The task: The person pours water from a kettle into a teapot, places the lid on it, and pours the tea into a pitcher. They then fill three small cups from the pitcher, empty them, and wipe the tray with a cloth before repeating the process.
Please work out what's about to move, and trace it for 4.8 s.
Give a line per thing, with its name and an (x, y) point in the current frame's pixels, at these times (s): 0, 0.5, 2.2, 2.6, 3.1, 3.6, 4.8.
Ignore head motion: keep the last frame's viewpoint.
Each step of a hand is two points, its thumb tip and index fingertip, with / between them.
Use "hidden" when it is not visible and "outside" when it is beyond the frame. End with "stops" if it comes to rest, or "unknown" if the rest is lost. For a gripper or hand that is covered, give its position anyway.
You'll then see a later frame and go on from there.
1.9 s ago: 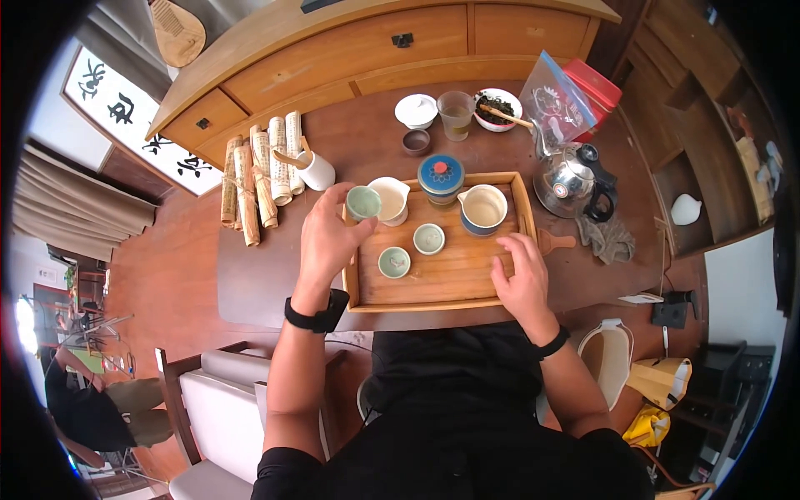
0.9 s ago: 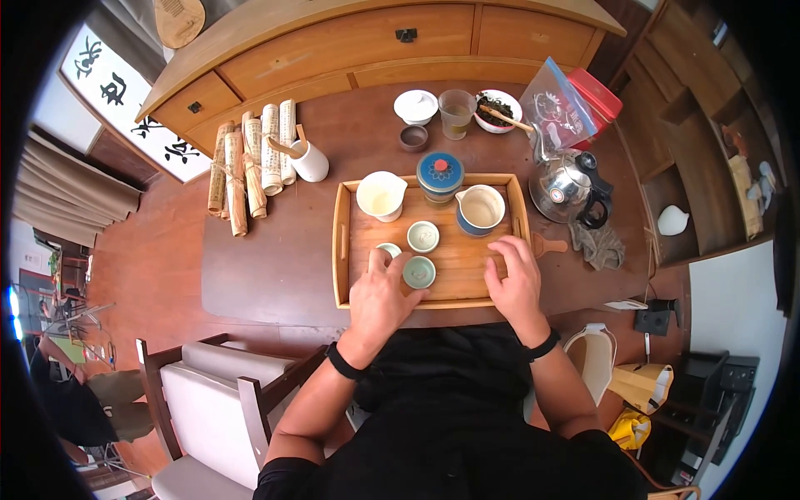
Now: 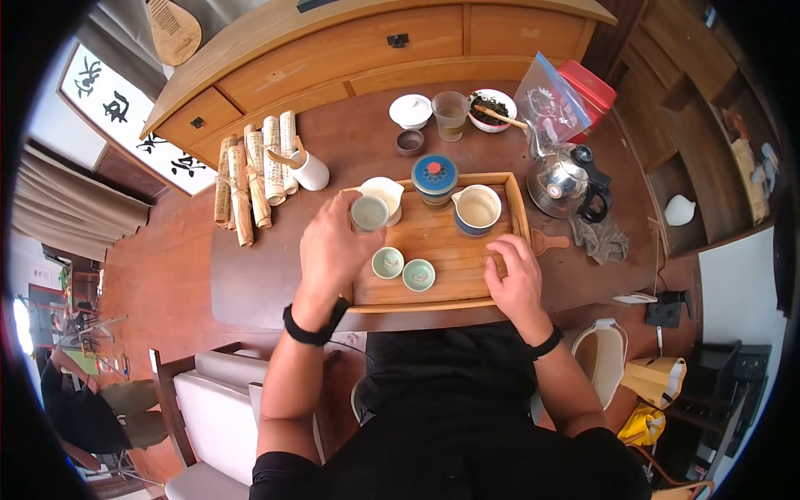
small celadon teacup: (369, 211) (381, 194) (421, 237) stops
blue lid with red knob: (434, 172) (434, 172) (434, 172) (437, 172) (440, 155) (478, 203) (395, 281)
blue ceramic tea infuser: (434, 190) (434, 190) (434, 190) (439, 188) (444, 172) (479, 218) (477, 204)
left hand: (381, 229)/(358, 198) (377, 210)/(378, 175) (419, 261)/(414, 253) (439, 194)/(425, 152) (451, 187)/(436, 134) (481, 229)/(477, 178) (384, 289)/(387, 276)

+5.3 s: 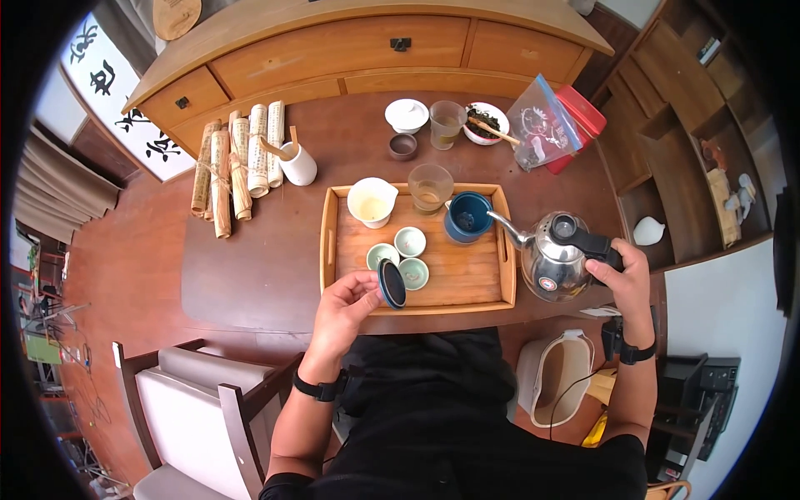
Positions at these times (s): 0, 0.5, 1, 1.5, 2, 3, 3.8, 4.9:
blue lid with red knob: (390, 284) (385, 285) (385, 285) (384, 285) (385, 286) (385, 288) (386, 287) (490, 209)
steel gooseneck kettle: (560, 256) (567, 261) (573, 254) (576, 250) (569, 259) (564, 260) (565, 238) (542, 191)
left hand: (379, 290)/(382, 278) (373, 290)/(376, 278) (374, 291)/(377, 280) (375, 290)/(377, 279) (375, 291)/(378, 279) (375, 294)/(377, 281) (376, 293)/(378, 280) (482, 212)/(485, 202)
right hand: (587, 261)/(598, 263) (590, 267)/(608, 268) (593, 260)/(614, 261) (596, 254)/(619, 258) (589, 265)/(614, 266) (586, 264)/(607, 266) (600, 255)/(601, 245) (561, 247)/(575, 234)

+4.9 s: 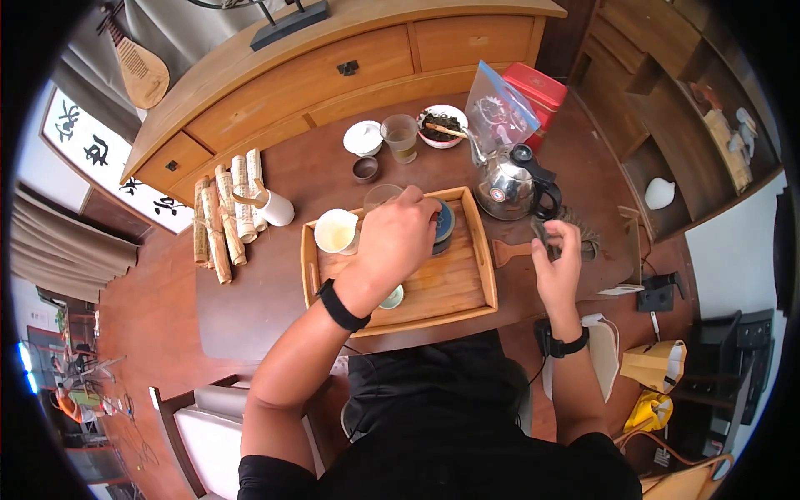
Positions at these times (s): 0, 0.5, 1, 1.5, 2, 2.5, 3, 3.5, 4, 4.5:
blue lid with red knob: (439, 219) (425, 225) (425, 225) (428, 223) (436, 188) (424, 222) (424, 222) (445, 163) (445, 175) (438, 187)
blue ceramic tea infuser: (442, 230) (442, 230) (428, 236) (424, 232) (417, 203) (407, 235) (401, 236) (388, 235) stops
left hand: (432, 223)/(434, 212) (402, 218)/(406, 180) (384, 220)/(384, 179) (337, 270)/(320, 244) (339, 303)/(331, 291) (342, 300)/(338, 291) stops
right hand: (536, 240)/(548, 223) (453, 240)/(465, 198) (423, 249)/(419, 200) (425, 245)/(423, 199) (425, 219)/(432, 165) (424, 247)/(420, 204) (424, 248)/(422, 204) (438, 184)/(451, 148) (436, 199)/(447, 161) (428, 213)/(440, 169)

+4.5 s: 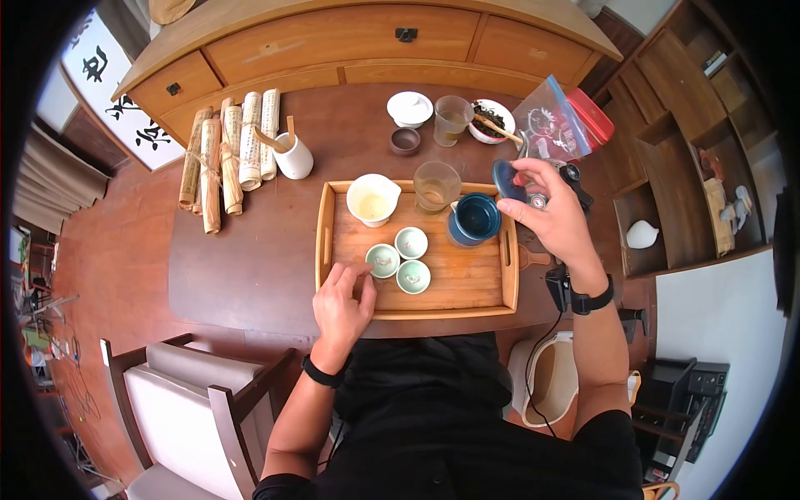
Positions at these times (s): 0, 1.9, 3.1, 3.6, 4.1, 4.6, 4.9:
blue lid with red knob: (510, 182) (500, 206) (480, 213) stops
right hand: (499, 205)/(514, 166) (492, 230)/(500, 182) (481, 233)/(485, 196) (484, 218)/(487, 204) (481, 218)/(491, 209) stops

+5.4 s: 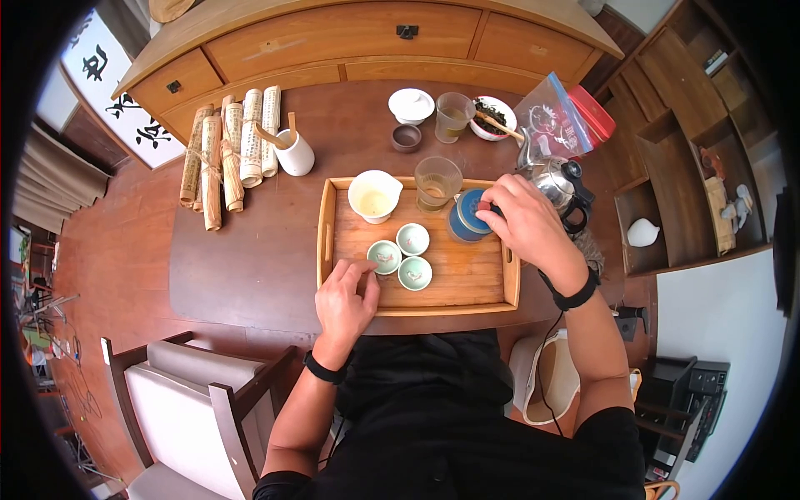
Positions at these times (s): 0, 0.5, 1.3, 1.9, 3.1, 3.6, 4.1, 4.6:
blue lid with red knob: (478, 209) (478, 210) (503, 194) (506, 192) (523, 203) (482, 206) (480, 209) (506, 184)
blue ceramic tea infuser: (471, 217) (471, 217) (471, 217) (471, 217) (471, 217) (471, 217) (472, 219) (492, 193)
right hand: (486, 215)/(489, 202) (480, 217)/(492, 208) (507, 199)/(512, 188) (511, 198)/(513, 189) (527, 208)/(530, 204) (487, 211)/(489, 202) (475, 226)/(483, 185) (494, 206)/(507, 164)

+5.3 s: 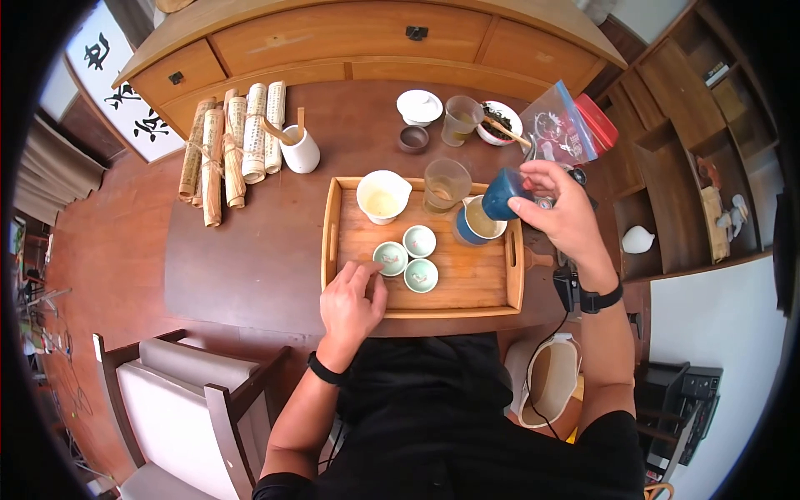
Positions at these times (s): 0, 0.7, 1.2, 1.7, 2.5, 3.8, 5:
blue lid with red knob: (519, 187) (587, 143) (532, 177) (563, 152) (602, 121) (550, 166) (529, 182)
blue ceramic tea infuser: (505, 195) (566, 154) (517, 186) (545, 160) (581, 129) (532, 174) (515, 189)
right hand: (511, 204)/(523, 170) (588, 169)/(589, 122) (526, 195)/(537, 158) (563, 175)/(570, 132) (606, 145)/(607, 97) (543, 190)/(552, 150) (521, 201)/(536, 165)

